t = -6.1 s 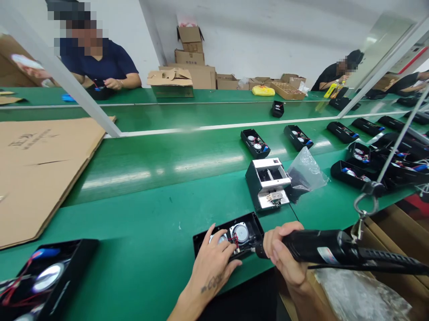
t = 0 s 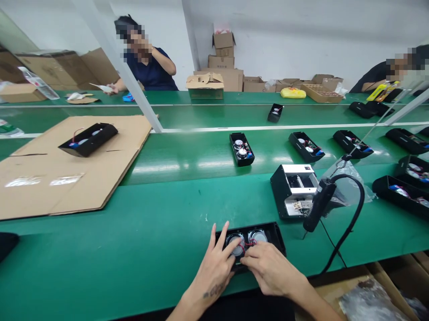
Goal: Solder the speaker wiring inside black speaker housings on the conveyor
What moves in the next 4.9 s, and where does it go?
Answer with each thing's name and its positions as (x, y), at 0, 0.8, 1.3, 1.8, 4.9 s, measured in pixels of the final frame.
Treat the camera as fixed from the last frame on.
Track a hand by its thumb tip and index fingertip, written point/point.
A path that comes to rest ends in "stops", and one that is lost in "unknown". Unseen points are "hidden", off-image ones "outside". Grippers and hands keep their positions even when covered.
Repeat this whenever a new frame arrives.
black speaker housing: (248, 244) (245, 228) (247, 230) (250, 242) (251, 238)
left hand: (238, 270)/(236, 261) (238, 245)/(232, 235) (240, 246)/(229, 242) (236, 263)/(234, 261) (244, 255)/(250, 247)
right hand: (250, 269)/(244, 271) (238, 246)/(234, 227) (239, 244)/(233, 231) (311, 203)/(321, 195) unknown

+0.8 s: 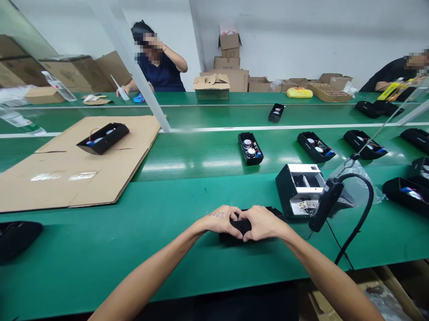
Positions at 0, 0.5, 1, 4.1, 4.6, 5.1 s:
black speaker housing: (251, 224) (252, 225) (253, 239) (258, 234) (260, 235) (254, 234)
left hand: (243, 240)/(237, 231) (246, 242)/(234, 237) (241, 258)/(240, 256) (249, 251)/(255, 244) (251, 253)/(254, 245) (250, 256)/(247, 251)
right hand: (243, 242)/(240, 224) (244, 239)/(238, 227) (318, 202)/(328, 194) unknown

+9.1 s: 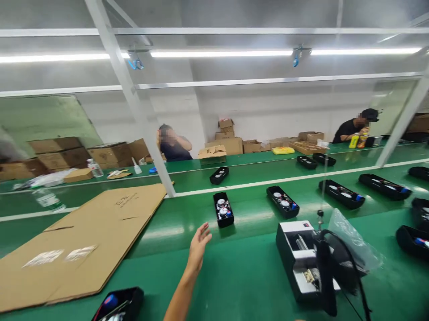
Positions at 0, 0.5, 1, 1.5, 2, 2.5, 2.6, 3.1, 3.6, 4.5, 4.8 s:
black speaker housing: (119, 306) outside outside outside (248, 315) (252, 311) (254, 313) (258, 315) (255, 298) (250, 288) (251, 288)
left hand: (213, 220)/(211, 218) outside outside outside outside outside outside outside outside (252, 317)/(244, 306) (253, 318)/(242, 307)

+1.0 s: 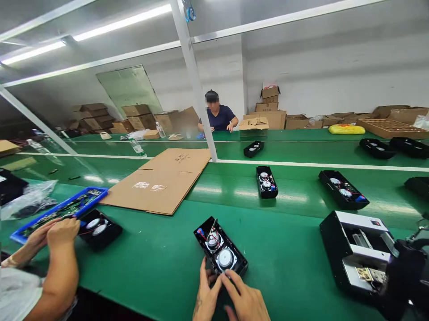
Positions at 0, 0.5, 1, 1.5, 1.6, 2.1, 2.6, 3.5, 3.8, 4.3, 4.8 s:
black electric screwdriver: (406, 281) (406, 281) (406, 281) (406, 281) (406, 281) (406, 281) (406, 281) (406, 281) (406, 281) (406, 281) (428, 298)
black speaker housing: (220, 250) (275, 274) (295, 280) (296, 279) (296, 280) (297, 282) (297, 268) (295, 261) (296, 261) (294, 265) (301, 265)
left hand: (221, 269)/(206, 256) (229, 271)/(230, 269) (273, 286)/(282, 290) (279, 282)/(288, 280) (284, 295)/(289, 282) (277, 298)/(288, 294) (284, 286)/(283, 278) (289, 275)/(279, 263) (289, 276)/(277, 263) (285, 278)/(285, 264) (283, 276)/(285, 266)

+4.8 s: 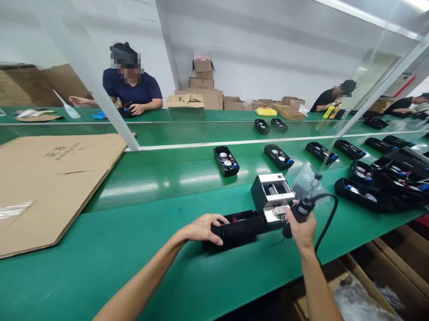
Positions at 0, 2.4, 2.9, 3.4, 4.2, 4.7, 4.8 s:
black electric screwdriver: (300, 214) hidden hidden (304, 234) (309, 224) (287, 240) (287, 238)
black speaker housing: (236, 230) (236, 246) (241, 244) (235, 246) stops
left hand: (221, 247)/(223, 238) (229, 269)/(233, 261) (230, 262)/(236, 254) (224, 273)/(224, 264) (241, 263)/(242, 256) stops

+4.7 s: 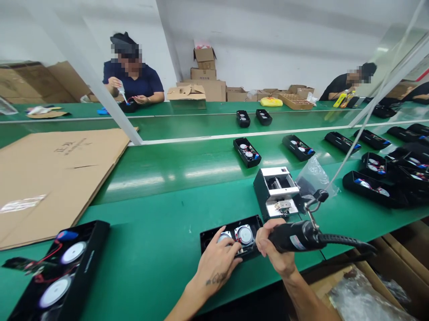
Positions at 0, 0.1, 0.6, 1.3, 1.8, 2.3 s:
black electric screwdriver: (290, 237) (289, 235) (291, 238) (294, 237) (304, 245) (299, 248)
left hand: (240, 257)/(242, 251) (240, 257)/(241, 251) (240, 256)/(241, 252) (240, 255)/(241, 253) (246, 257)/(248, 244) (244, 255)/(246, 253)
right hand: (261, 238)/(266, 229) (260, 237)/(265, 228) (261, 237)/(266, 231) (263, 236)/(268, 231) (278, 244)/(280, 239) (270, 246)/(273, 240)

